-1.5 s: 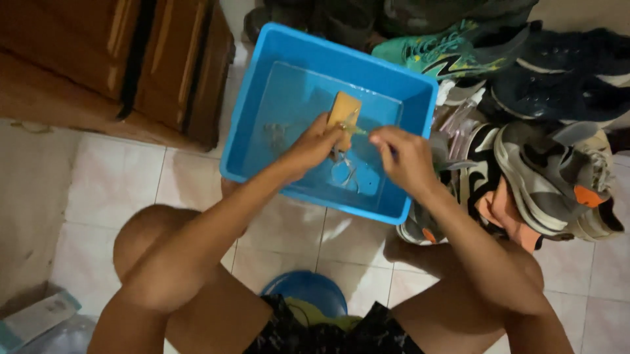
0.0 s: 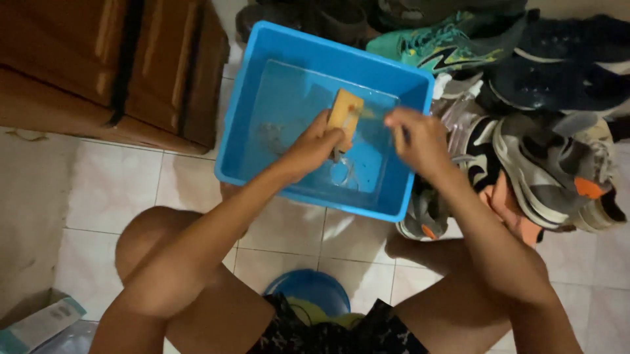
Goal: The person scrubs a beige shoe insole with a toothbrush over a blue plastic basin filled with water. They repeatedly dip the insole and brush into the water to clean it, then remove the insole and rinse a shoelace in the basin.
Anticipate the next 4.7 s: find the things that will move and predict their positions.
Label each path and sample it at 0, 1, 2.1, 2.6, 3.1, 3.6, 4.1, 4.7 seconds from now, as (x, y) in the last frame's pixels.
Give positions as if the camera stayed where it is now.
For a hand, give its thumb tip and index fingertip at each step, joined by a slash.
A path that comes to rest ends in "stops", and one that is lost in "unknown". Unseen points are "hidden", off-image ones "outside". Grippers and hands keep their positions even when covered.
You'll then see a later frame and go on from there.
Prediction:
yellow-beige rectangular pad: (345, 117) (349, 121) (352, 121) (350, 122) (346, 124) (342, 133) (347, 131) (322, 142)
green toothbrush: (378, 116) (390, 108) (379, 127) (376, 126) (372, 132) hidden hidden (358, 138)
thin pale shoelace: (346, 122) (350, 126) (353, 124) (352, 126) (349, 125) (345, 133) (355, 136) (378, 144)
left hand: (341, 134)/(346, 121) (345, 139)/(349, 129) (348, 140)/(353, 128) (348, 140)/(352, 127) (344, 139)/(348, 130) (342, 152)/(341, 130) (345, 135)/(343, 119) (317, 134)/(309, 121)
right hand: (394, 124)/(389, 121) (399, 113)/(397, 114) (397, 133)/(391, 133) (389, 134)/(387, 135) (384, 142)/(381, 140) (377, 121)/(373, 100) (358, 136)/(361, 133) (380, 140)/(382, 136)

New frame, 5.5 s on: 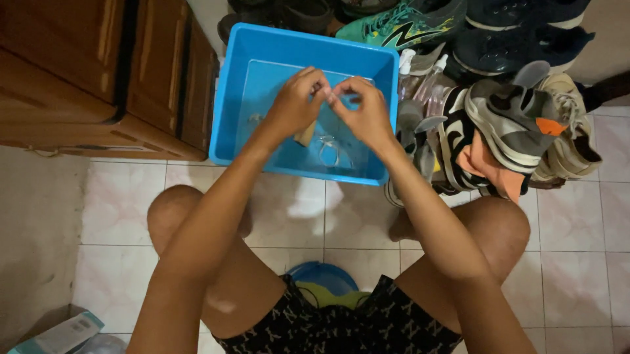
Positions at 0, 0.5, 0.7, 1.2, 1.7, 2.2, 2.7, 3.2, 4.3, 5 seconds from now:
thin pale shoelace: (328, 95) (324, 86) (318, 84) (313, 77) (312, 91) (301, 94) (319, 111) (334, 109) (308, 87) (341, 105)
left hand: (326, 90)/(322, 89) (323, 74)/(315, 75) (316, 68)/(309, 68) (295, 45)/(299, 51) (311, 47)/(311, 54) (264, 19)/(267, 12) (275, 32)/(278, 33) (339, 78)/(333, 102) (267, 35)/(248, 51) (340, 93)/(340, 104)
right hand: (329, 97)/(336, 92) (325, 79)/(325, 91) (324, 81)/(322, 93) (335, 99)/(330, 110) (318, 111)/(315, 120) (335, 123)/(334, 137) (361, 131)/(357, 141) (334, 93)/(334, 107) (354, 121)/(355, 137) (345, 110)/(346, 122)

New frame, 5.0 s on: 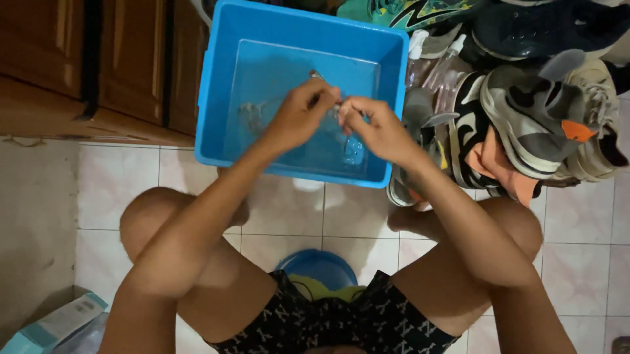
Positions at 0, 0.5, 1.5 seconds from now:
thin pale shoelace: (338, 107) (336, 117) (279, 77)
left hand: (337, 94)/(337, 104) (331, 69)/(313, 92) (206, 29)/(210, 26)
right hand: (343, 113)/(344, 126) (333, 90)/(330, 101) (341, 117)/(343, 131)

